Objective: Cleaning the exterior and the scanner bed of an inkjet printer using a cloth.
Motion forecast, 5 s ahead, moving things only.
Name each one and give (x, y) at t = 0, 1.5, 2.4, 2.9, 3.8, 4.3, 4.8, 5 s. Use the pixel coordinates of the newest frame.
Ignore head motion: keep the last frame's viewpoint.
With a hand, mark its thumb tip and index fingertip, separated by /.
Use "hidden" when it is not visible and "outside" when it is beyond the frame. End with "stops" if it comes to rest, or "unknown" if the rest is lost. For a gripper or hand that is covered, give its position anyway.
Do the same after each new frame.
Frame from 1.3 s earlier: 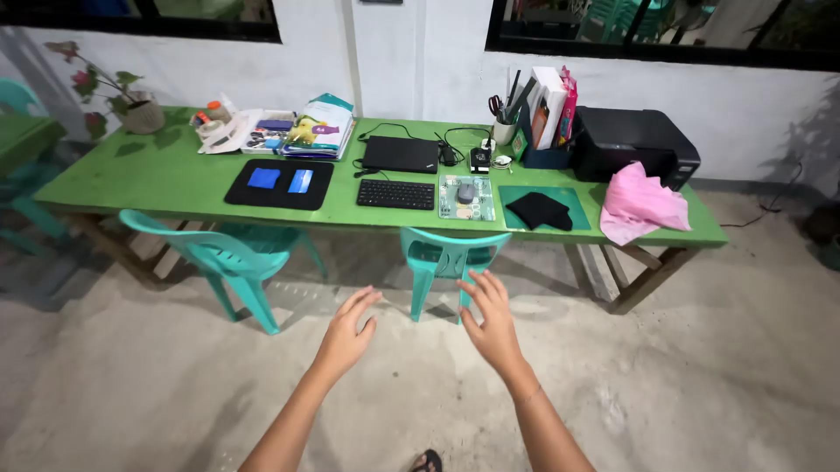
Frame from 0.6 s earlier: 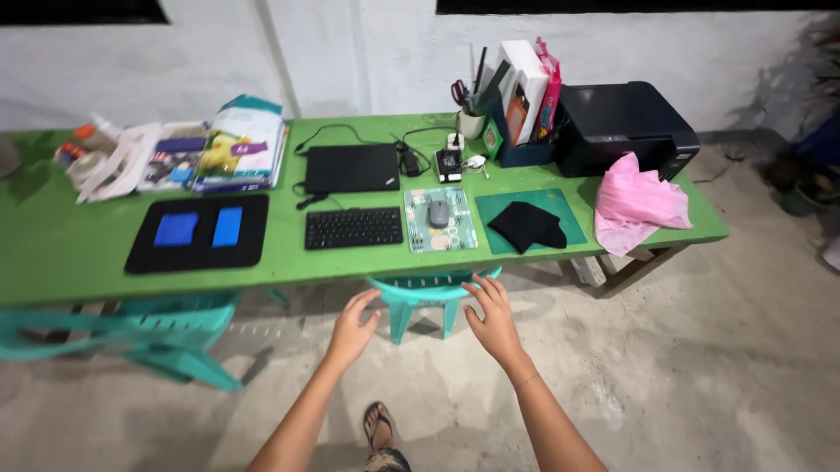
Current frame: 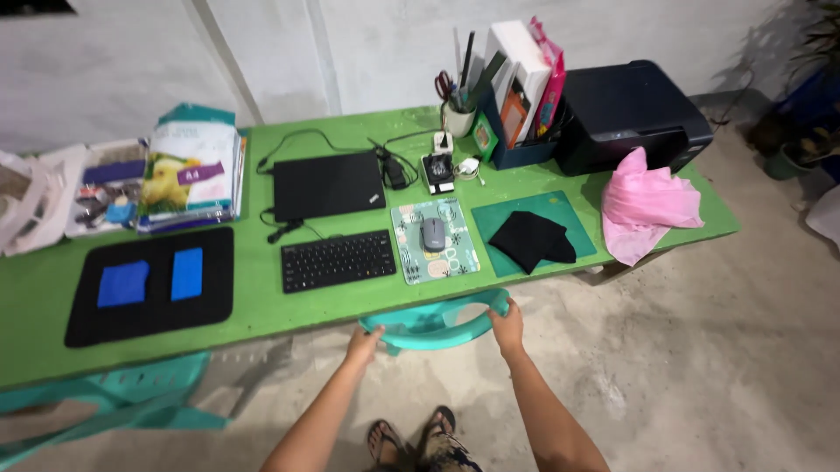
teal plastic chair: (433, 325) (358, 368) (354, 364) (354, 336) stops
black laptop: (328, 185) (328, 185) (328, 185) (328, 185) (328, 185) (321, 175) (316, 154) (315, 150)
left hand: (385, 325)/(381, 329) (286, 385)/(292, 377) (280, 371)/(241, 362) (304, 276)/(293, 250) (324, 205)/(324, 184) (314, 186)/(328, 169) (306, 97)/(306, 93) (303, 85)/(304, 86)
right hand: (488, 309)/(508, 294) (393, 357)/(398, 351) (404, 346)/(425, 334) (363, 263)/(377, 239) (359, 199)/(376, 176) (363, 192)/(374, 186) (364, 190)/(369, 183) (363, 189)/(368, 182)

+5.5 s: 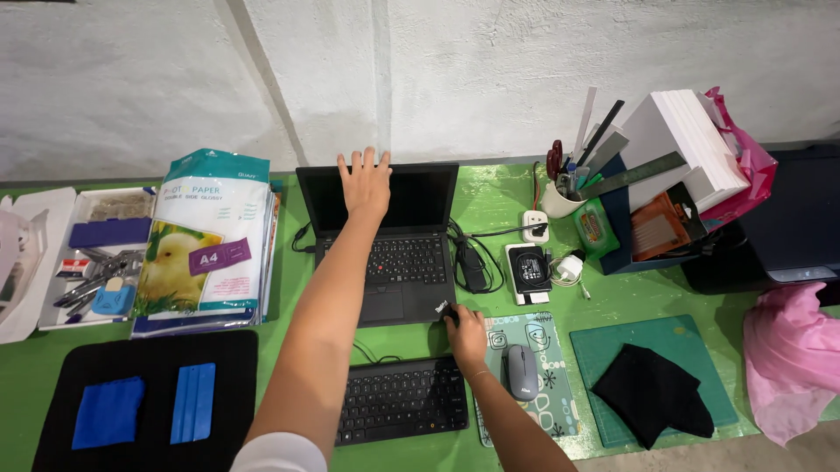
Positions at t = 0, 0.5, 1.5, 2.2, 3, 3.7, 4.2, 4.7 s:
black cloth: (651, 393) (651, 393) (651, 393) (651, 393) (648, 389) outside outside hidden
left hand: (388, 170)/(385, 155) (397, 272)/(395, 239) (491, 454)/(498, 414) outside (635, 427)/(636, 414) outside (641, 468)/(635, 452) outside
right hand: (447, 318)/(454, 306) (445, 333)/(453, 315) outside/(568, 465) outside (694, 433)/(701, 400) outside outside (835, 465)/(803, 456)

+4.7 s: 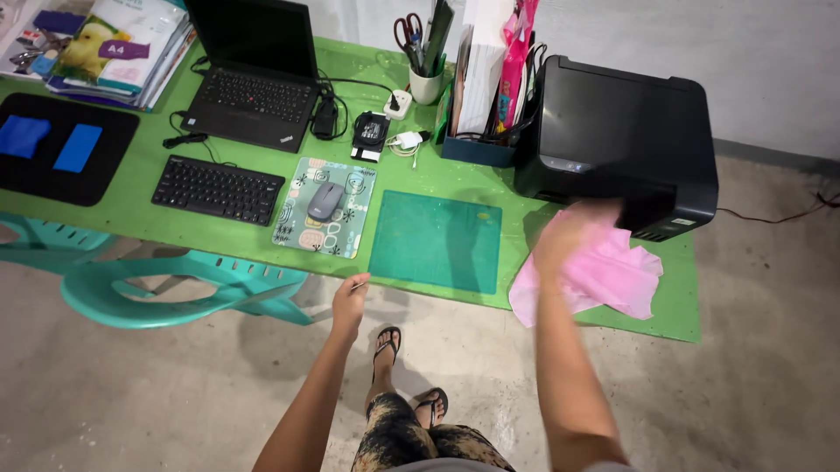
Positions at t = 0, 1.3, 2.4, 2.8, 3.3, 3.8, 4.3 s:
black cloth: hidden (470, 326) (474, 322) (466, 307) (402, 181) (412, 183) (394, 94)
left hand: (366, 285)/(368, 276) (403, 280)/(392, 272) (401, 277)/(404, 270) (404, 270)/(399, 265) (376, 206)/(372, 195) (369, 127)/(370, 118) (397, 119)/(383, 97)
right hand: (482, 267)/(463, 257) (465, 301)/(477, 286) (477, 288)/(506, 278) (460, 280)/(472, 270) (423, 179)/(446, 158) (404, 204)/(404, 185) (396, 117)/(396, 98)

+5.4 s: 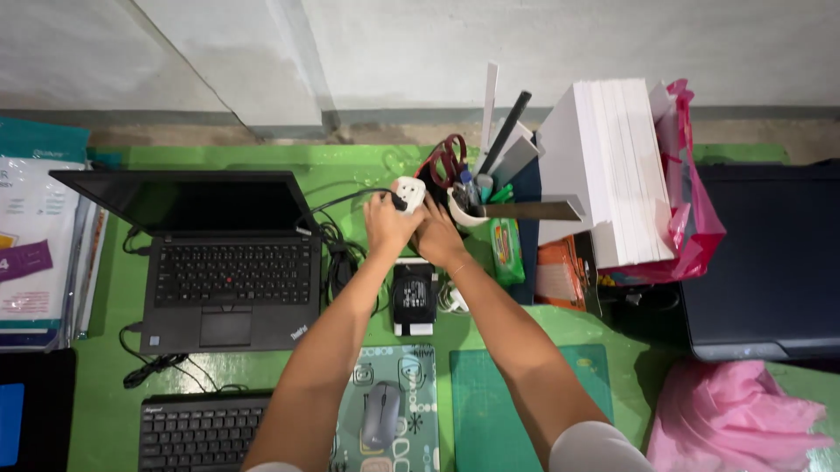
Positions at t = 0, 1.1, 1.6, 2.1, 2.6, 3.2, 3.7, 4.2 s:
black cloth: (430, 191) (459, 262) (465, 233) (468, 209) (480, 210) (480, 249) (490, 230) (498, 215)
white cup of pens, scissors and rulers: (469, 203) (478, 197) (471, 175) (450, 162) (452, 175) (457, 203) (460, 216) (459, 213)
left hand: (419, 211)/(393, 183) (499, 225)/(468, 179) (498, 193)/(470, 158) (476, 177)/(448, 147) (476, 190)/(448, 166) (472, 221)/(461, 200) (470, 233)/(467, 195) (472, 232)/(458, 187)
right hand: (410, 232)/(410, 205) (449, 266)/(442, 246) (443, 251)/(438, 226) (440, 198)/(455, 169) (458, 226)/(468, 205) (486, 245)/(473, 235) (488, 231)/(479, 223) (476, 237)/(480, 215)

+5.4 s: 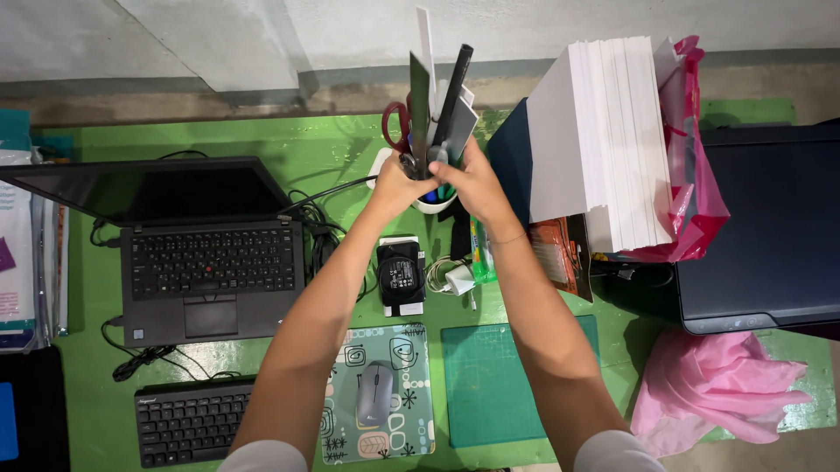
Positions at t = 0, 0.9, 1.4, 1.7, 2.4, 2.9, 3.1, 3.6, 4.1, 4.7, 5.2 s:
left hand: (443, 183)/(432, 166) (449, 180)/(427, 142) (446, 195)/(423, 185) (446, 196)/(438, 168) (444, 198)/(436, 152) (449, 199)/(447, 148) (445, 194)/(441, 145) (445, 170)/(436, 138) (443, 168)/(433, 154) (444, 183)/(439, 160) (443, 198)/(441, 172)
right hand: (433, 167)/(443, 124) (468, 152)/(460, 119) (460, 189)/(458, 178) (461, 195)/(463, 185) (468, 199)/(468, 187) (463, 212)/(472, 210) (458, 194)/(463, 185) (458, 173)/(467, 159) (463, 171)/(466, 147) (470, 175)/(469, 160) (465, 207)/(475, 193)

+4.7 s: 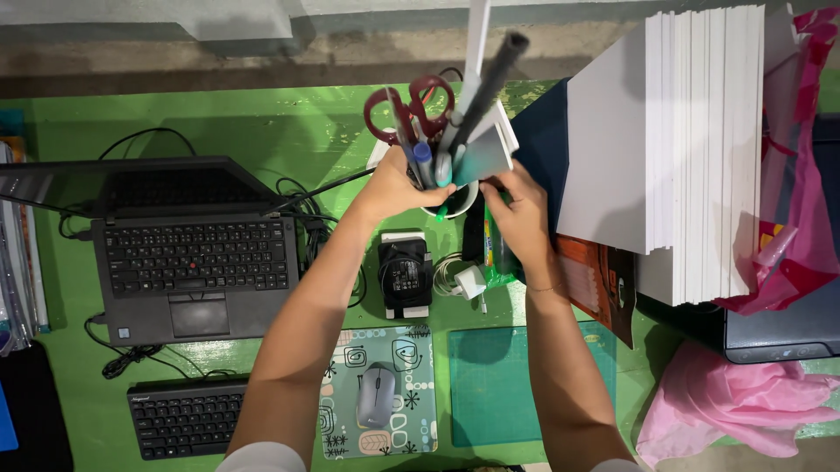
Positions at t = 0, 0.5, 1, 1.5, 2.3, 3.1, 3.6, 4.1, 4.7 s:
black cloth: (474, 239) (474, 239) (474, 239) (485, 178) (469, 206) (484, 308) (492, 391) (488, 408) (509, 410)
white power socket: (381, 155) (381, 155) (381, 155) (381, 155) (381, 155) (381, 155) (388, 170) (417, 185) (421, 183)
white cup of pens, scissors and rulers: (444, 190) (446, 185) (442, 186) (433, 180) (435, 166) (470, 197) stops
green packet: (497, 249) (497, 249) (497, 249) (497, 249) (497, 249) (497, 249) (497, 249) (497, 249) (529, 253)
left hand: (451, 194)/(445, 162) (449, 212)/(447, 176) (455, 225)/(418, 147) (453, 209)/(415, 158) (458, 197)/(419, 142) (477, 229)/(453, 165) (383, 193)/(372, 172) (414, 208)/(409, 195) (532, 258)/(510, 239)
right hand: (484, 185)/(484, 167) (474, 217)/(487, 201) (505, 234)/(515, 201) (458, 197)/(453, 165) (447, 216)/(423, 207) (519, 299)/(522, 309) (532, 366)/(545, 384) (524, 368)/(539, 385) (545, 380)/(553, 388)

